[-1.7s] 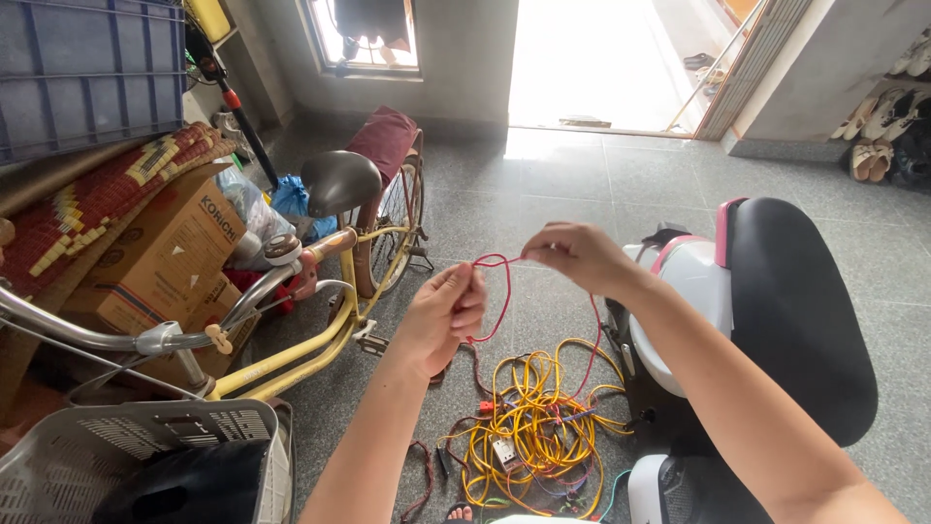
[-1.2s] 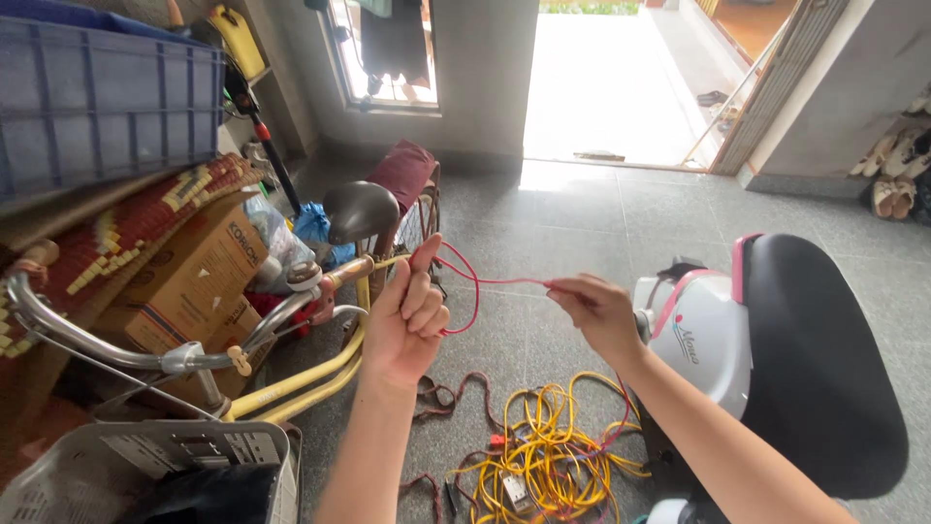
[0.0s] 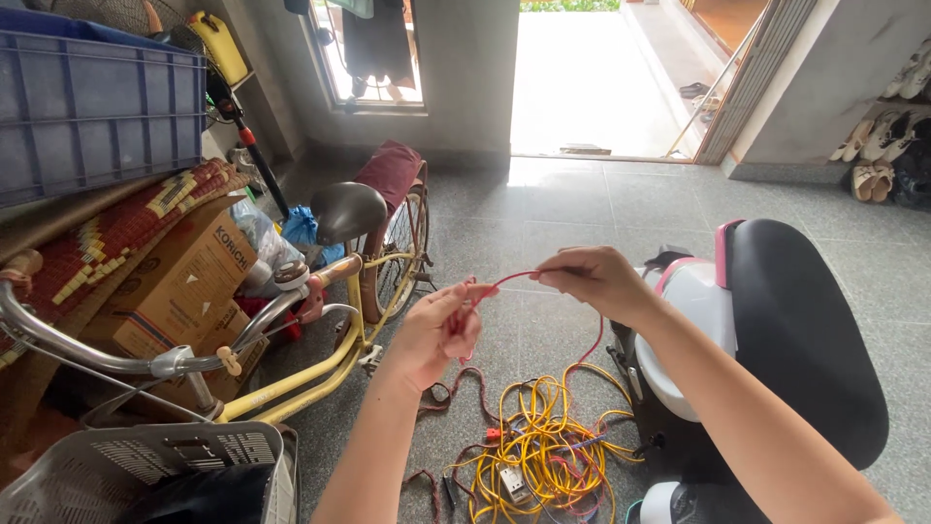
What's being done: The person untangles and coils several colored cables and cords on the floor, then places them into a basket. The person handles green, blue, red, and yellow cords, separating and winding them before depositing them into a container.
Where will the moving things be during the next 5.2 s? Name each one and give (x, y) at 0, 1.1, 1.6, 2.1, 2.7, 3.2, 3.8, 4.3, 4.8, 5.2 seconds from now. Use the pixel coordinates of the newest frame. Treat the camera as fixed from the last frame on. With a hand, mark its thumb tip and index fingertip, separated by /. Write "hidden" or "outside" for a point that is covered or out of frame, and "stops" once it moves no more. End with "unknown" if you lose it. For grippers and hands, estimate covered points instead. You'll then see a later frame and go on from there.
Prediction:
thin red cable: (483, 295) (514, 313) (521, 321) (480, 300) (454, 286) (461, 263) (469, 282) (514, 293) (517, 303) (506, 301)
left hand: (465, 282)/(498, 283) (475, 292)/(490, 314) (489, 305)/(504, 321) (431, 275)/(453, 290) (481, 285)/(497, 287) (507, 277)/(497, 271) (505, 292)/(512, 307) (472, 274)/(488, 295) (466, 283)/(467, 300) (463, 278)/(469, 290)
right hand: (542, 279)/(536, 276) (513, 295)/(511, 296) (527, 290)/(502, 278) (548, 302)/(535, 295) (506, 322)/(516, 325) (509, 339)/(506, 328) (538, 289)/(524, 298) (527, 277)/(506, 253) (529, 276)/(517, 260) (511, 294)/(505, 243)

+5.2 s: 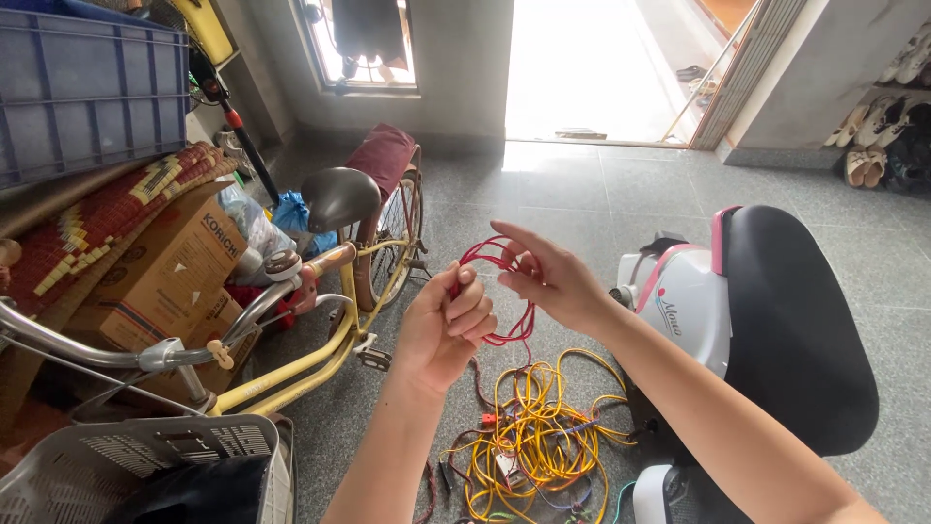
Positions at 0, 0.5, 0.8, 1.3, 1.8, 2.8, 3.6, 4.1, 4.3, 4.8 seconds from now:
thin red cable: (499, 288) (506, 293) (502, 286) (375, 230) (474, 262) (409, 299) (269, 331) (294, 339) (298, 344) (126, 390)
left hand: (454, 265)/(461, 277) (464, 258)/(486, 280) (446, 252)/(461, 277) (301, 221)/(328, 222) (464, 252)/(488, 278) (333, 288)/(349, 315) (192, 353)/(232, 357) (236, 344)/(249, 359) (212, 351)/(223, 364) (15, 436)/(42, 422)
right hand: (503, 281)/(498, 228) (510, 258)/(495, 249) (521, 264)/(501, 245) (520, 299)/(504, 289) (502, 258)/(488, 262) (453, 270)/(446, 292) (436, 373)/(446, 372) (367, 329)/(341, 291) (368, 269)/(353, 257) (343, 341)/(330, 340)

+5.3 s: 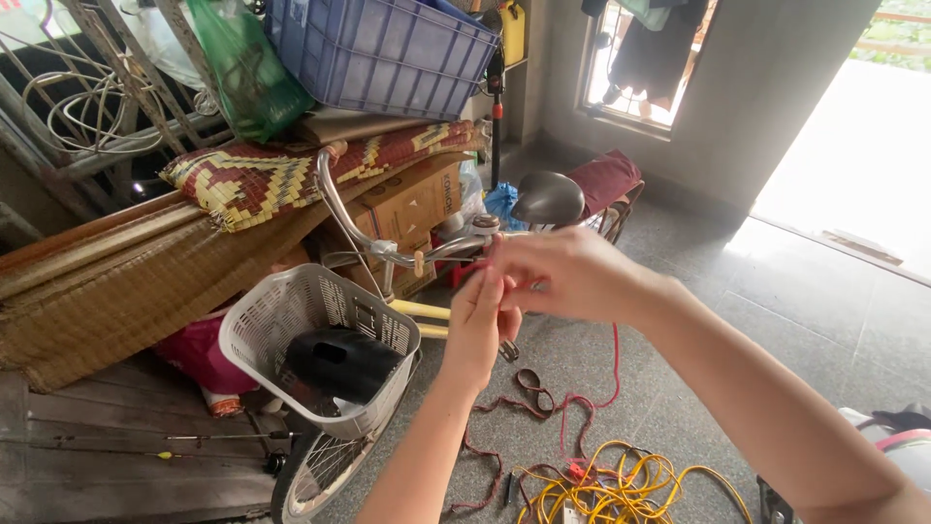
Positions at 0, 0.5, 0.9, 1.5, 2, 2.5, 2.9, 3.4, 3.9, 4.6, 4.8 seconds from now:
thin red cable: (495, 269) (510, 302) (509, 303) (400, 265) (445, 256) (530, 334) (474, 296) (413, 273) (481, 287) (510, 312) (525, 316)
left hand: (485, 264)/(510, 293) (451, 268)/(471, 297) (458, 275)/(471, 304) (329, 256)/(354, 268) (456, 263)/(478, 285) (506, 291)/(510, 333) (408, 259)/(429, 286) (350, 261)/(380, 273) (484, 286)/(501, 312) (452, 283)/(464, 306) (468, 287)/(486, 313)
right hand: (504, 305)/(495, 277) (531, 251)/(508, 252) (521, 245)/(513, 263) (541, 320)/(529, 305) (506, 339)/(501, 338) (538, 260)/(533, 246) (534, 294)/(525, 294) (523, 352)/(519, 347) (504, 316)/(500, 301) (520, 279)/(506, 269) (523, 270)/(515, 279)

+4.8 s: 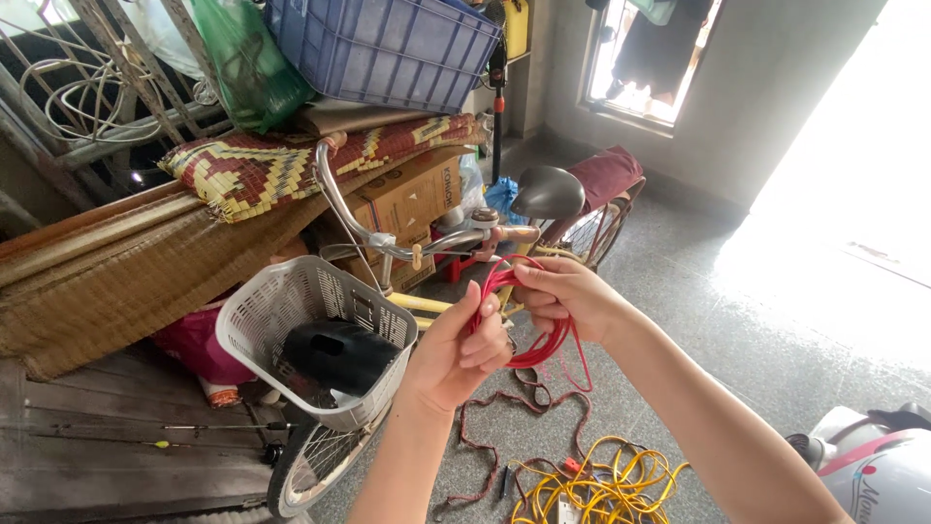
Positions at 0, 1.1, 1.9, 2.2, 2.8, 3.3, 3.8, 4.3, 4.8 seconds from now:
thin red cable: (524, 311) (393, 276) (528, 323) (522, 322) (468, 316) (432, 299) (484, 312) (399, 281) (486, 305)
left hand: (467, 282)/(484, 308) (347, 263)/(367, 267) (479, 294)/(497, 322) (465, 290)/(482, 313) (401, 291)/(414, 311) (359, 284)/(375, 299) (413, 290)/(425, 315) (331, 279)/(352, 285) (487, 285)/(503, 308)
right hand: (522, 266)/(514, 274) (538, 347)/(522, 341) (533, 273)/(523, 275) (526, 290)/(524, 300) (538, 309)/(539, 307) (550, 308)/(549, 298) (546, 292)/(546, 300) (549, 324)/(557, 321) (510, 306)/(507, 308)

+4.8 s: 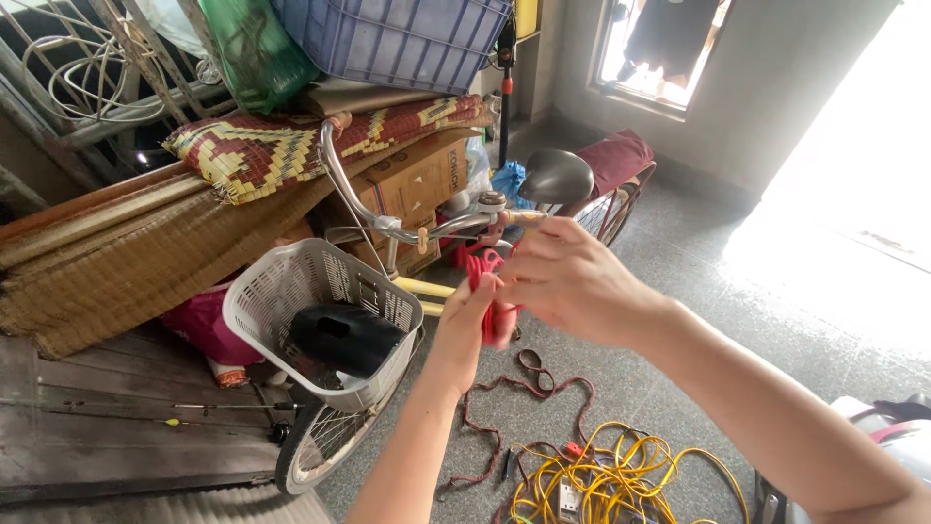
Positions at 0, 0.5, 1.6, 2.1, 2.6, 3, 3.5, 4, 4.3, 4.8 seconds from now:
thin red cable: (484, 291) (531, 353) (510, 279) (526, 298) (537, 299) (544, 309) (535, 312) (568, 297) (611, 325) (680, 364)
left hand: (485, 271)/(502, 295) (541, 347)/(531, 373) (506, 285)/(507, 296) (511, 295)/(514, 315) (522, 302)/(532, 305) (526, 311)/(535, 316) (526, 313)/(523, 308) (554, 307)/(554, 287) (590, 309)/(604, 286) (667, 360)/(677, 335)
right hand: (508, 293)/(504, 294) (537, 250)/(529, 244) (521, 307)/(491, 281) (525, 309)/(489, 305) (534, 291)/(530, 290) (538, 316)/(539, 318) (544, 337)/(548, 336) (572, 322)/(563, 312) (615, 336)/(606, 325) (682, 384)/(687, 384)

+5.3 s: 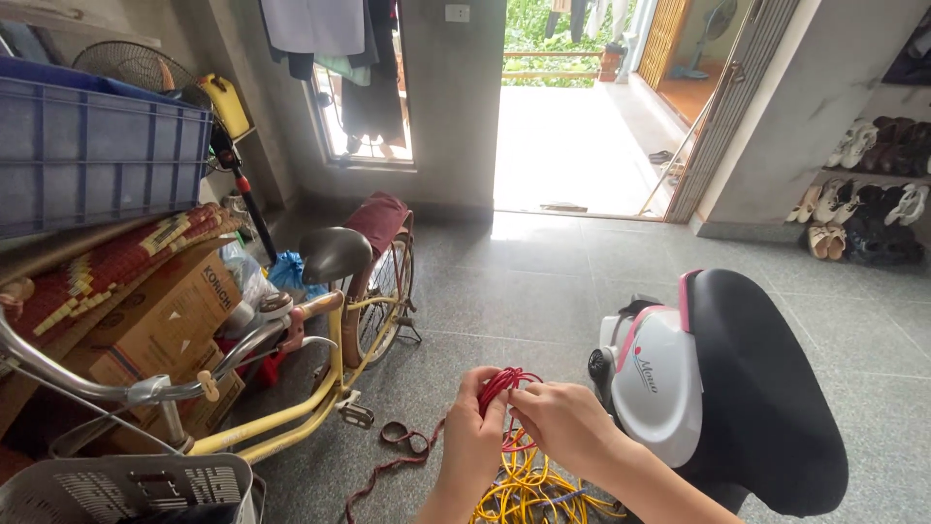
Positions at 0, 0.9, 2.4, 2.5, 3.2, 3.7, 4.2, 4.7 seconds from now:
thin red cable: (508, 393) (523, 371) (438, 371) (440, 369) (467, 338) (451, 336) (453, 351) (457, 348)
left hand: (500, 399)/(500, 374) (514, 372)/(506, 349) (413, 358)/(414, 331) (408, 345)/(410, 324) (430, 342)/(427, 323) (418, 337)/(413, 334) (436, 333)/(425, 328) (452, 337)/(438, 327)
right hand: (522, 416)/(520, 410) (541, 381)/(529, 372) (425, 326)/(423, 324) (434, 310)/(433, 304) (445, 339)/(436, 343) (426, 350)/(428, 352) (447, 343)/(444, 334) (459, 333)/(449, 332)

